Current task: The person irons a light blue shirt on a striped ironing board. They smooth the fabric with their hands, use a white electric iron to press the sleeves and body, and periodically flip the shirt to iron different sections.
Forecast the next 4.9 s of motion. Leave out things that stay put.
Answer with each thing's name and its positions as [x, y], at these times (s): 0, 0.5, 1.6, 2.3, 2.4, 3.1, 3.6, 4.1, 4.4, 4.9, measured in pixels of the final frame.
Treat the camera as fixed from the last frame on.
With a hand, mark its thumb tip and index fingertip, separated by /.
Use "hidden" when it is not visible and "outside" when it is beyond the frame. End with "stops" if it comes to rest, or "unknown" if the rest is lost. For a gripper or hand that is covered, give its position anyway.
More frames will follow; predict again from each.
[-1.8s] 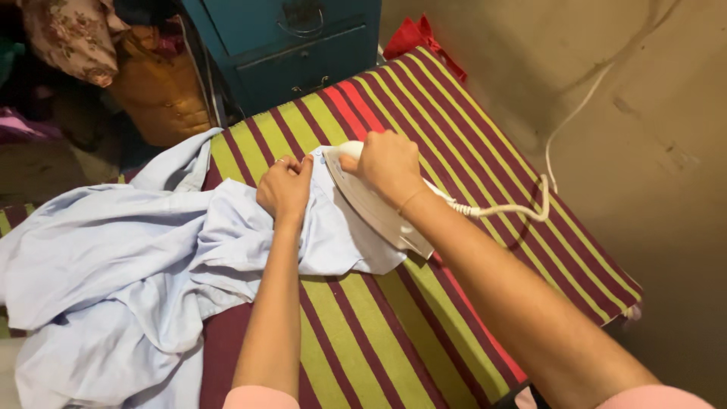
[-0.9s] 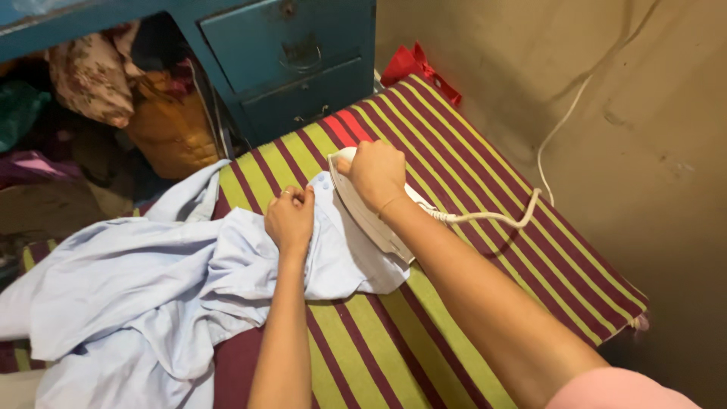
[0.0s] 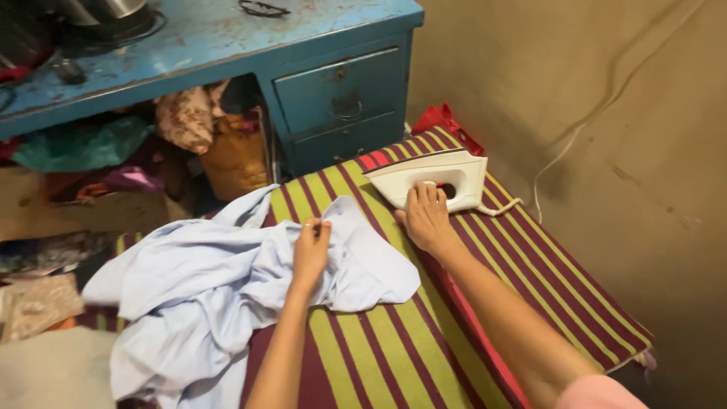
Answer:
light blue shirt: [233, 282] [217, 288] [235, 286] [242, 274] [242, 273] [251, 270] [253, 272] [252, 266] [253, 263] [258, 265]
left hand: [327, 222]/[324, 225] [352, 245]/[337, 222] [302, 289]/[321, 261] [314, 256]/[315, 245] [302, 247]/[302, 231] [366, 264]/[356, 240] [401, 294]/[391, 263] [460, 283]/[459, 258] [457, 282]/[458, 274] [463, 279]/[447, 244]
right hand: [394, 213]/[410, 192] [443, 172]/[433, 189] [428, 273]/[427, 261] [415, 238]/[420, 224] [414, 234]/[416, 221] [399, 258]/[398, 251] [505, 268]/[511, 259] [511, 222]/[529, 197] [508, 252]/[530, 241] [520, 229]/[526, 219]

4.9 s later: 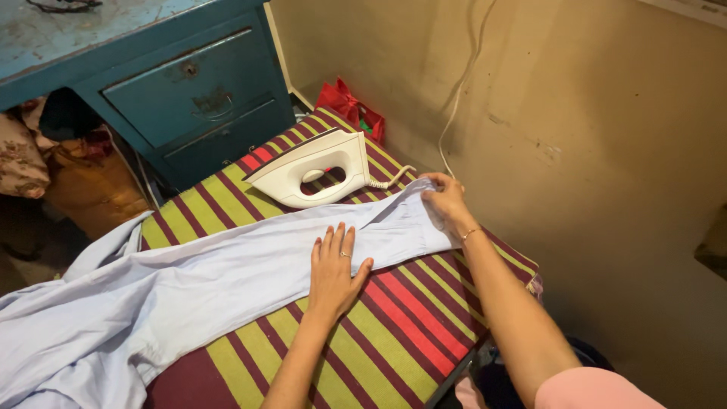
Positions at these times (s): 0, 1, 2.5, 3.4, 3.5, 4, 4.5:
light blue shirt: [142, 307] [124, 321] [121, 329] [135, 329] stops
left hand: [370, 259]/[349, 227] [209, 255]/[186, 243] [228, 276]/[226, 274] [373, 24]/outside [376, 18]/outside outside outside
right hand: [421, 192]/[426, 181] [303, 279]/[302, 264] [302, 276]/[304, 268] outside outside outside outside

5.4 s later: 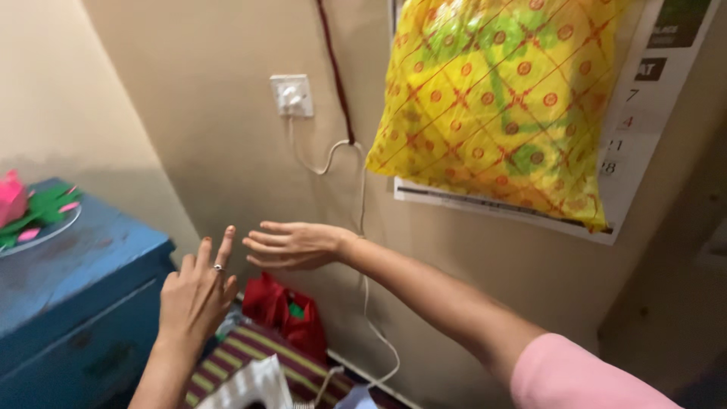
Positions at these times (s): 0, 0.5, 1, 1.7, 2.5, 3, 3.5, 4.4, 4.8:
light blue shirt: [358, 400] [358, 400] [358, 400] [358, 400] [358, 400] [358, 400] [358, 400] outside outside
white electric iron: [250, 389] [250, 389] [250, 389] [235, 394] outside outside outside outside outside
left hand: [233, 281]/[229, 229] outside outside outside outside outside outside outside outside
right hand: [281, 263]/[248, 257] outside outside outside outside outside outside outside outside

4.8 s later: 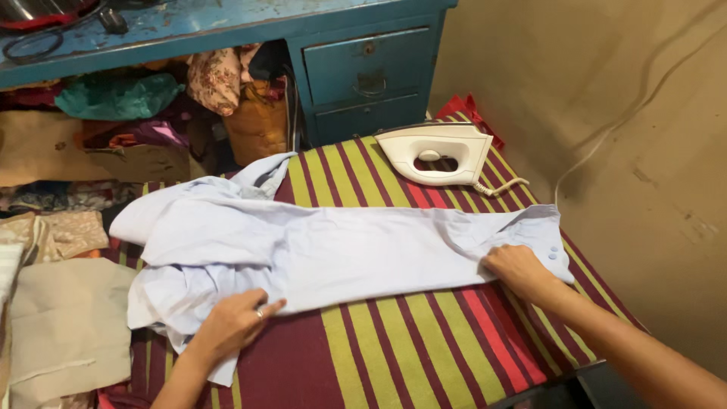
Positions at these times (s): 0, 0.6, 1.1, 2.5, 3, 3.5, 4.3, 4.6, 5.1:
light blue shirt: [267, 252] [264, 254] [271, 260] [232, 262] stops
white electric iron: [438, 153] [438, 153] [438, 153] [433, 146] [383, 183] [359, 243] [343, 260] [321, 248] [320, 274]
left hand: [266, 316]/[284, 300] [325, 234]/[317, 223] [274, 211]/[277, 200] [330, 237]/[300, 215] [284, 230]/[277, 214] [256, 227]/[259, 213] [232, 234]/[241, 213] [227, 235]/[237, 214] [226, 241]/[238, 216]
right hand: [499, 266]/[488, 266] [342, 233]/[346, 220] [330, 253]/[334, 223] [399, 179]/[411, 167] [364, 179]/[382, 153] [326, 253]/[351, 229] [312, 255]/[334, 243] [287, 216]/[301, 211] [286, 253]/[309, 248]

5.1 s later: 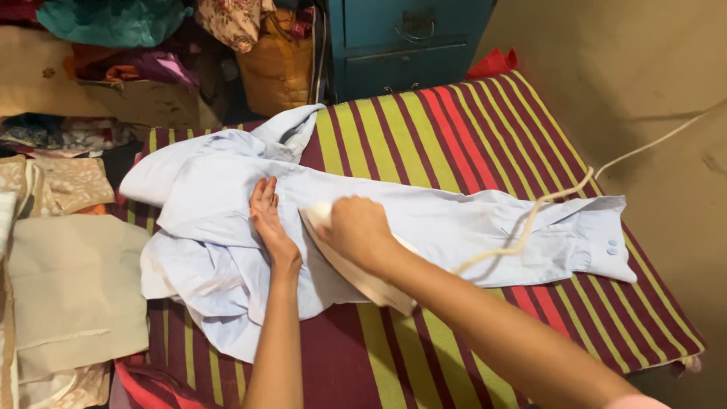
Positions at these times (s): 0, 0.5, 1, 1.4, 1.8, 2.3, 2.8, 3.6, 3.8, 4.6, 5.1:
light blue shirt: [250, 229] [250, 229] [250, 229] [250, 229] [250, 229] [250, 229] [281, 220] [281, 228] [287, 229] [323, 231] [299, 226]
white electric iron: [361, 259] [362, 270] [341, 229] [375, 219] [453, 112] [470, 126] stops
left hand: [251, 209]/[263, 180] [249, 209]/[259, 178] [255, 205]/[264, 178] [288, 193]/[285, 178] [308, 197]/[302, 181] [314, 196]/[302, 173] [296, 167]/[294, 172] [436, 238]/[423, 206] [444, 242]/[429, 206] [468, 243]/[453, 207] [446, 228]/[421, 191]
right hand: [319, 229]/[344, 225] [318, 250]/[346, 244] [301, 194]/[319, 194] [341, 183]/[362, 180] [412, 122]/[419, 123] [438, 213]/[446, 201] [366, 282]/[367, 274] [531, 206]/[558, 215] [550, 206]/[553, 210] [544, 220]/[555, 207] [493, 230]/[510, 209]

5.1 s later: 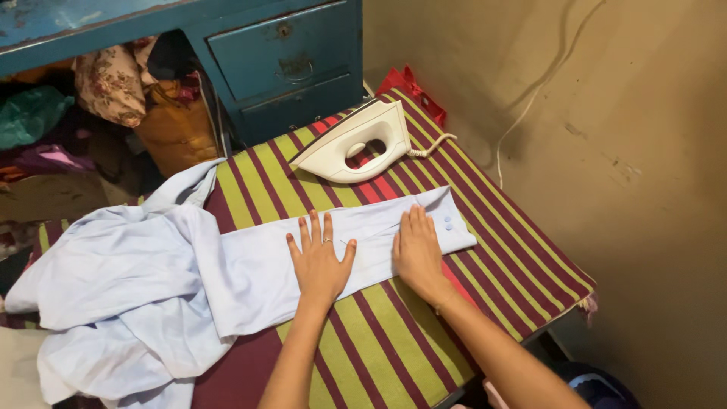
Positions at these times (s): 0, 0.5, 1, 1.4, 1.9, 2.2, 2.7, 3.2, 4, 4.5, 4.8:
white electric iron: [357, 143] [353, 148] [369, 168] [377, 262] [353, 252] [340, 240] [337, 243] [340, 283] [448, 289] [450, 289] [504, 281]
left hand: [353, 241]/[323, 214] [347, 246]/[311, 216] [281, 235]/[252, 213] [273, 237]/[268, 236] [260, 245]/[252, 228] [262, 247]/[256, 228] [258, 244]/[253, 225] [242, 233]/[249, 220] [361, 239]/[354, 218] [358, 243]/[358, 229] [368, 249]/[362, 234]
right hand: [396, 232]/[407, 209] [348, 186]/[353, 178] [340, 158]/[368, 143] [339, 255]/[366, 235] [318, 247]/[347, 229] [297, 227]/[330, 213] [299, 239]/[331, 222] [310, 303]/[337, 273] [411, 263]/[448, 259] [419, 243]/[448, 244] [455, 243]/[488, 233]

